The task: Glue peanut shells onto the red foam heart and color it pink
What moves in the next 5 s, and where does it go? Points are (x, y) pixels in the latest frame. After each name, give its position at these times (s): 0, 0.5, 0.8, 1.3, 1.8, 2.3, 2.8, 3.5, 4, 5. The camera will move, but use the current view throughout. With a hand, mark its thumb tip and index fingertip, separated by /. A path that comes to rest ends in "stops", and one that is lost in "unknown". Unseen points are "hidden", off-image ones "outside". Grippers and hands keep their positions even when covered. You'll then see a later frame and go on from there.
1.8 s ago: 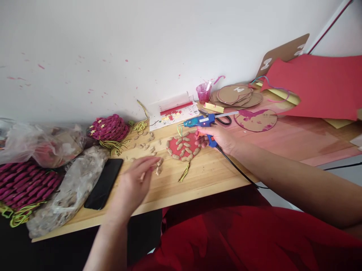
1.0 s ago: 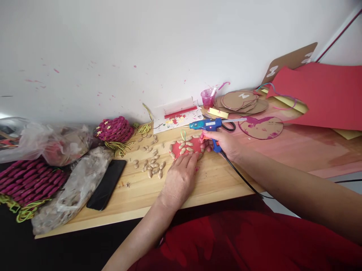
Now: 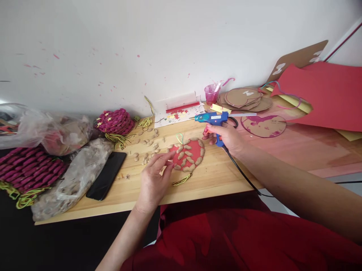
blue hot glue gun: (216, 118) (215, 118) (217, 116) (213, 113) (207, 117) (213, 115) stops
red foam heart with tassel: (187, 154) (187, 152) (188, 147) (187, 148) (188, 148) (190, 151) stops
left hand: (173, 162)/(176, 153) (185, 167)/(189, 167) (193, 160)/(197, 160) (141, 162)/(141, 158) (182, 174)/(182, 163) (150, 164)/(157, 156) (124, 160)/(130, 152) (141, 156)/(145, 154) (139, 155)/(142, 155) (188, 138)/(191, 139)

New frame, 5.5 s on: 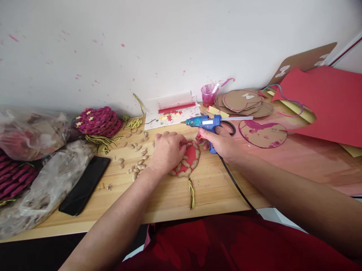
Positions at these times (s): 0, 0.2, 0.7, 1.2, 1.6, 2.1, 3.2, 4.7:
left hand: (183, 145)/(185, 146) (184, 144)/(185, 144) (169, 147)/(174, 144) (180, 144)/(184, 145) (181, 144)/(185, 145) (181, 142)/(182, 145) (113, 163)/(116, 159) (129, 135)/(138, 130)

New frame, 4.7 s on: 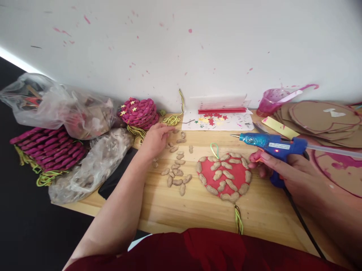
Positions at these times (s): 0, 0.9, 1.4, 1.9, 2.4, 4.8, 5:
left hand: (167, 133)/(175, 129) (169, 135)/(178, 129) (178, 135)/(186, 133) (180, 135)/(184, 135) (178, 137)/(183, 138) unknown

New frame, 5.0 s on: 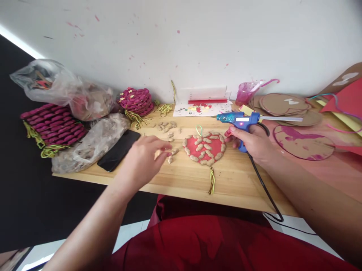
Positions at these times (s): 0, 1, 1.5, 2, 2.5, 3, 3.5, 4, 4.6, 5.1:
left hand: (164, 149)/(167, 148) (187, 141)/(188, 142) (183, 136)/(184, 138) (185, 139)/(186, 140) (187, 144)/(187, 139) (185, 142)/(189, 136) (188, 140)/(189, 141) (188, 141)/(187, 142) (189, 140)/(188, 142) (180, 138)/(182, 139)

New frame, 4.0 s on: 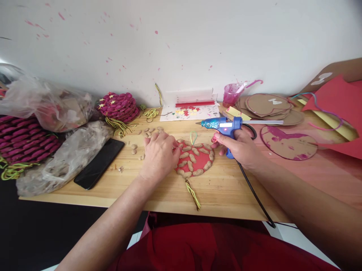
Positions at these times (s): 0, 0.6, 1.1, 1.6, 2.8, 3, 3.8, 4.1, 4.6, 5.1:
left hand: (176, 147)/(175, 149) (177, 147)/(176, 149) (166, 146)/(169, 146) (156, 148)/(152, 157) (126, 161)/(129, 170) (123, 165)/(126, 161) (124, 154)/(130, 146) (130, 151)/(137, 144) (130, 152)/(136, 149) (132, 154)/(136, 149)

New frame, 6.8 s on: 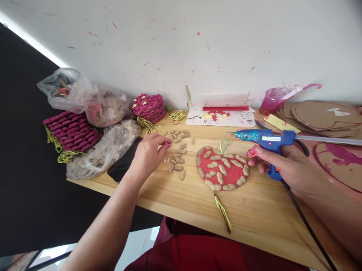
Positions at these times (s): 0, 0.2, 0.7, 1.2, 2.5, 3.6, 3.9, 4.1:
peanut shell: hidden hidden hidden (191, 142) (205, 163) stops
left hand: (169, 143)/(171, 144) (176, 139)/(178, 141) (190, 140)/(192, 138) (190, 142)/(192, 139) (204, 163)/(207, 161) stops

